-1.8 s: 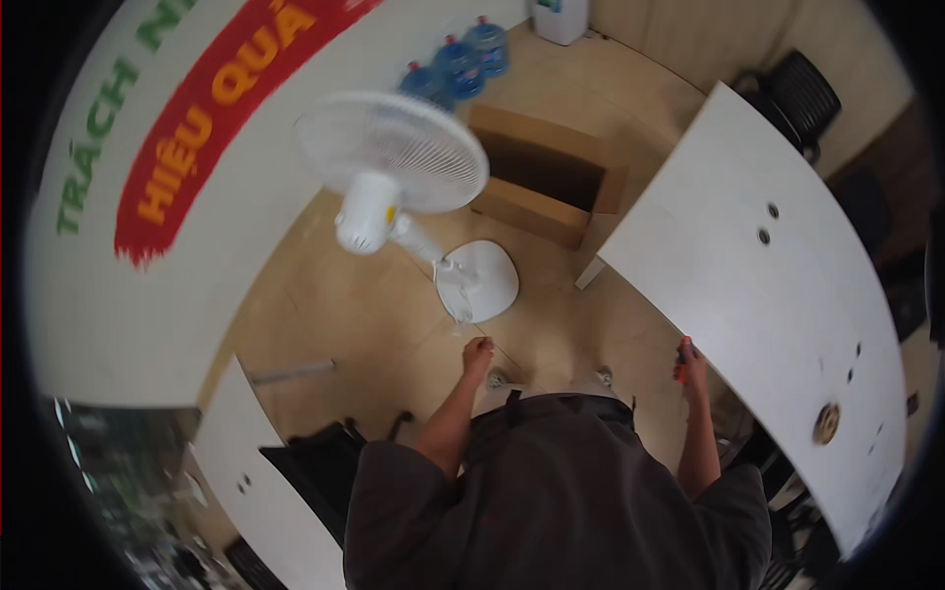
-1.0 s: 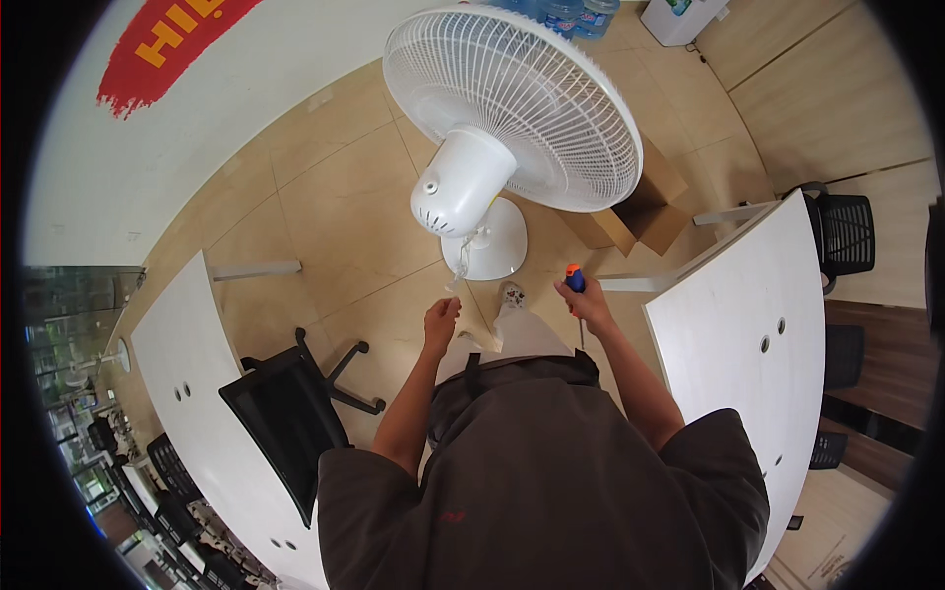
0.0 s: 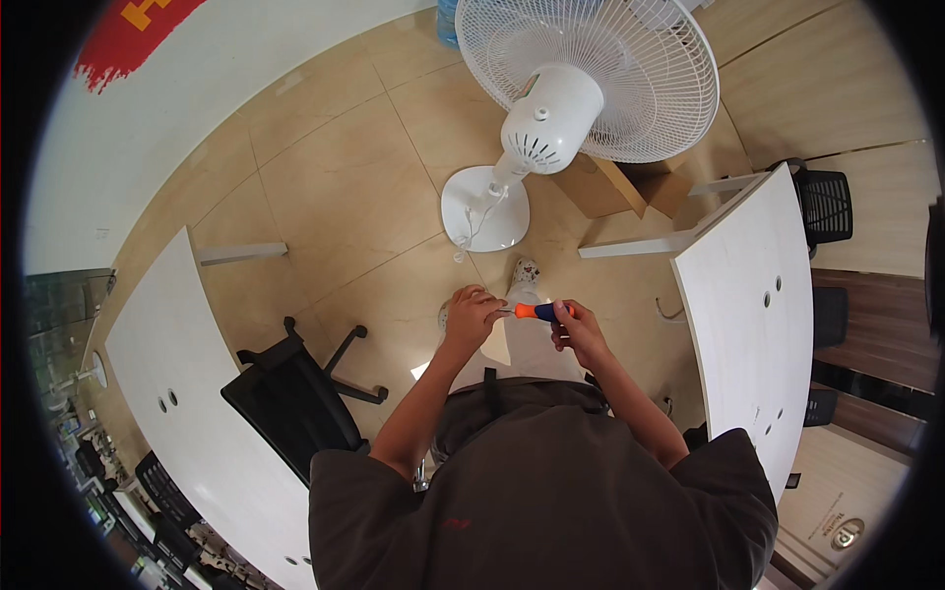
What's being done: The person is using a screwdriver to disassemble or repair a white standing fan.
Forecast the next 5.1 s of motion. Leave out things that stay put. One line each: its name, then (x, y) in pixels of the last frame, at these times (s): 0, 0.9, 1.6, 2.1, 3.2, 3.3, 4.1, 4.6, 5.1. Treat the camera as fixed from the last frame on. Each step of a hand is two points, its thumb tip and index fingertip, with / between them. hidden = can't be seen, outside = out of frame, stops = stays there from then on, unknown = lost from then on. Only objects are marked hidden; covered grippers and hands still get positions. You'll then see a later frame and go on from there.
orange and blue screwdriver: (537, 311) (621, 258) (582, 233) (554, 216) (535, 204) (534, 204) (528, 200) (532, 190) (537, 199)
left hand: (501, 313)/(503, 305) (507, 214)/(484, 198) (534, 169)/(521, 142) (537, 157)/(522, 136) (534, 153)/(517, 131) (532, 152)/(517, 131) (530, 160)/(516, 129) (521, 179)/(541, 184) (528, 181)/(542, 186)
right hand: (555, 307)/(550, 309) (631, 265)/(630, 257) (587, 246)/(597, 232) (548, 225)/(570, 224) (536, 214)/(543, 215) (535, 219)/(536, 216) (525, 218)/(527, 211) (534, 215)/(534, 211) (530, 216)/(548, 214)

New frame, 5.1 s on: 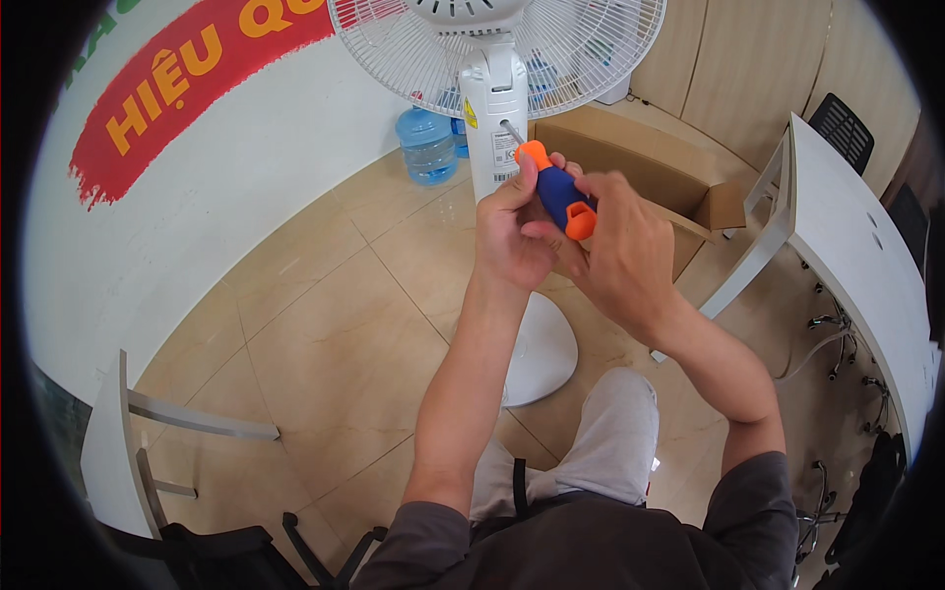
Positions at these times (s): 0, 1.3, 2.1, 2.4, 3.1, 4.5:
orange and blue screwdriver: (549, 177) (530, 162) (526, 160) (521, 161) (537, 162) (558, 196)
left hand: (520, 156)/(550, 159) (503, 145)/(540, 144) (501, 143)/(528, 145) (502, 135)/(537, 136) (508, 146)/(544, 144) (521, 181)/(559, 177)
right hand: (551, 218)/(583, 180) (546, 203)/(546, 175) (529, 200)/(550, 179) (539, 209)/(526, 196) (543, 202)/(543, 177) (565, 233)/(606, 207)

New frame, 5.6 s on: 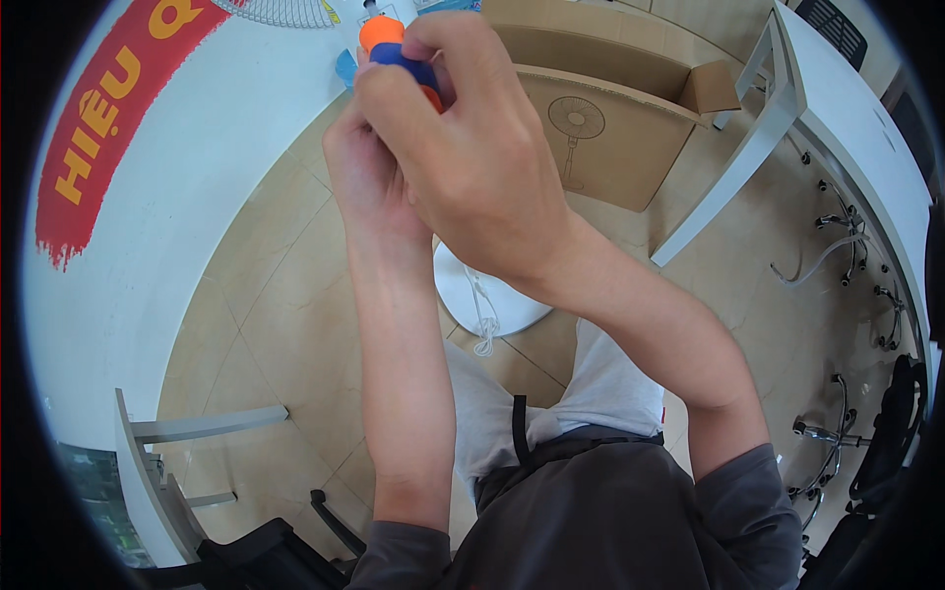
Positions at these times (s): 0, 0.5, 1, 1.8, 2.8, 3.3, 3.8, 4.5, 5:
orange and blue screwdriver: (391, 56) (393, 31) (374, 46) (374, 34) (393, 32) (386, 34) (380, 55) (392, 38) (384, 48)
left hand: (353, 72)/(397, 56) (349, 36)/(401, 25) (346, 50)/(394, 21) (355, 15)/(401, 4) (350, 13)/(406, 8) (349, 16)/(397, 13) (353, 11)/(405, 10) (360, 3)/(410, 6) (352, 11)/(408, 13)
right hand: (409, 114)/(408, 93) (399, 103)/(402, 62) (401, 109)/(379, 98) (426, 77)/(386, 69) (434, 90)/(407, 56) (420, 85)/(386, 70) (440, 100)/(380, 92) (428, 72)/(389, 77) (432, 88)/(386, 90)

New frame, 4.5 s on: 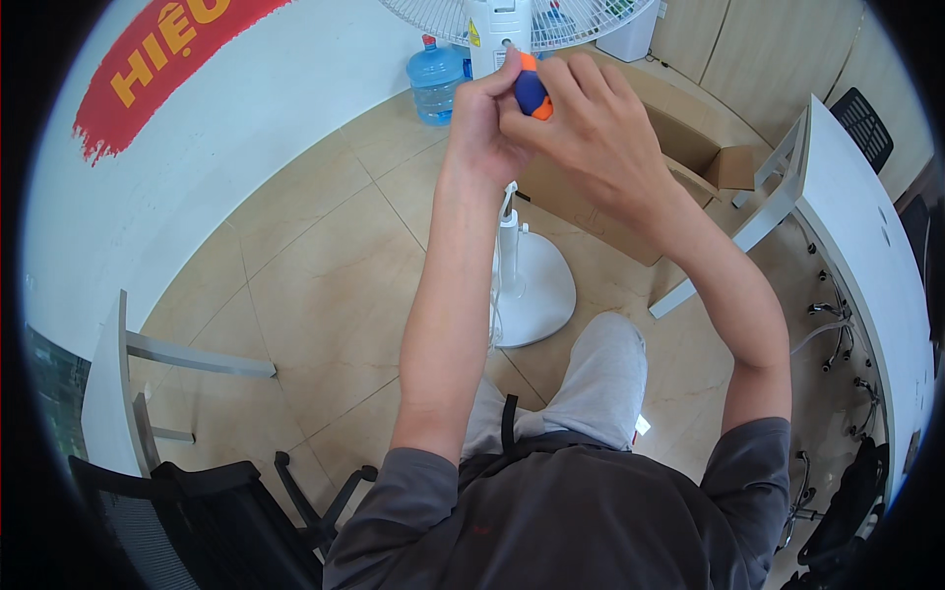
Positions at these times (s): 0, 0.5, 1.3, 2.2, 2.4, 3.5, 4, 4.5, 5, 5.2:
left hand: (510, 46)/(543, 62) (505, 51)/(541, 67) (518, 57)/(543, 72) (507, 58)/(540, 65) (503, 66)/(530, 69) (514, 51)/(538, 55) (502, 60)/(534, 70) (518, 66)/(553, 74) (513, 83)/(550, 85) (488, 91)/(530, 96)
right hand: (549, 115)/(530, 112) (547, 126)/(524, 118) (555, 132)/(537, 121) (546, 124)/(553, 97) (539, 130)/(522, 117) (577, 127)/(561, 104) (544, 133)/(516, 130) (553, 125)/(572, 110) (518, 137)/(587, 152) (502, 146)/(570, 155)

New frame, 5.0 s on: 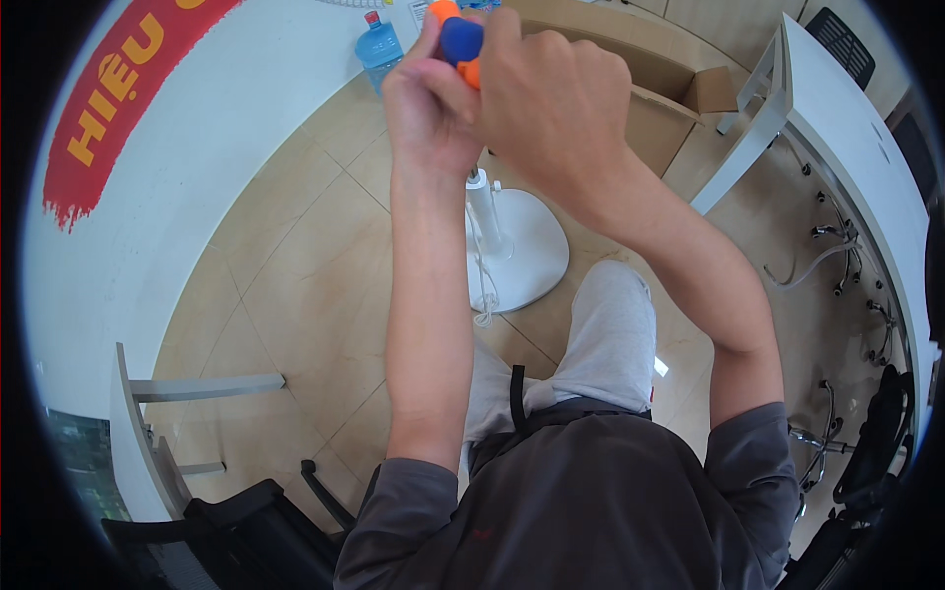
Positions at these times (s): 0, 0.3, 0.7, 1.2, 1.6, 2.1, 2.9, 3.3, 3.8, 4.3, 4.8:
orange and blue screwdriver: (456, 32) (436, 36) (450, 32) (440, 35) (445, 21) (446, 20) (449, 11) (460, 25) (452, 21) stops
left hand: (429, 26)/(470, 17) (399, 41)/(446, 33) (419, 30)/(463, 14) (417, 35)/(458, 19) (419, 32)/(457, 12) (401, 25)/(432, 17) outside (414, 8)/(458, 2) (422, 7)/outside (414, 15)/(458, 5) (411, 11)/(458, 1)
right hand: (437, 80)/(524, 78) (417, 93)/(500, 84) (444, 70)/(512, 81) (453, 75)/(497, 72) (479, 75)/(481, 39) (457, 70)/(447, 26) (470, 58)/(459, 28) (478, 65)/(456, 44) (482, 61)/(447, 47) (480, 59)/(450, 40) (482, 66)/(461, 47)

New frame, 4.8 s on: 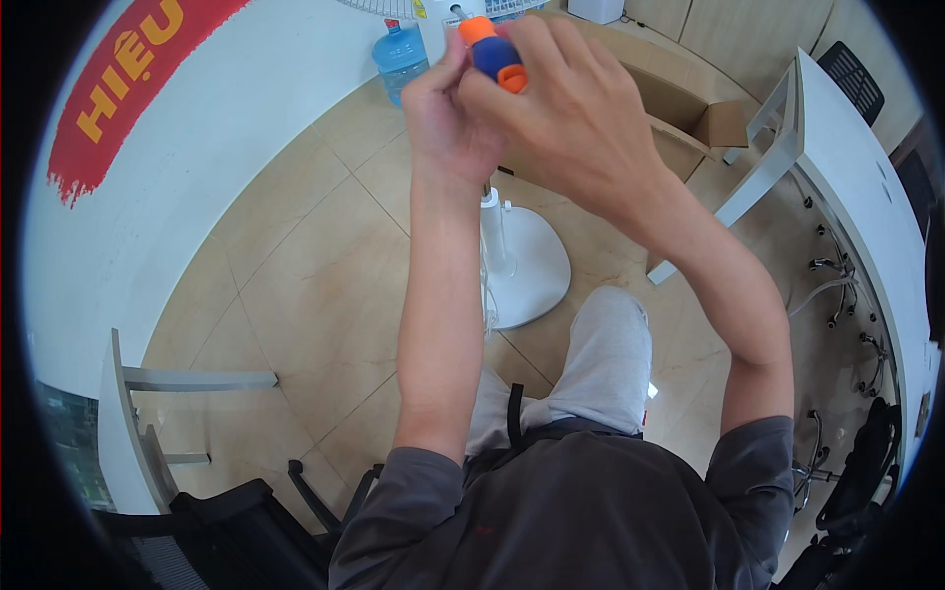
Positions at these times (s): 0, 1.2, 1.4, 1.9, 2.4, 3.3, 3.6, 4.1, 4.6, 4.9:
orange and blue screwdriver: (489, 50) (496, 48) (491, 49) (498, 53) (501, 51) (488, 51) (490, 47) (493, 50) (510, 47) (532, 53)
left hand: (451, 31)/(498, 26) (459, 35)/(498, 27) (445, 34)/(485, 33) (461, 46)/(505, 31) (459, 48)/(505, 32) (462, 47)/(510, 38) (454, 44)/(503, 41) (462, 41)/(497, 37) (474, 41)/(513, 40) (438, 44)/(417, 42)
right hand: (518, 98)/(502, 78) (505, 86)/(554, 69) (514, 94)/(537, 69) (520, 101)/(556, 71) (517, 93)/(563, 100) (514, 110)/(550, 87) (510, 95)/(538, 68) (531, 109)/(537, 67) (511, 68)/(568, 87) (535, 90)/(587, 89)

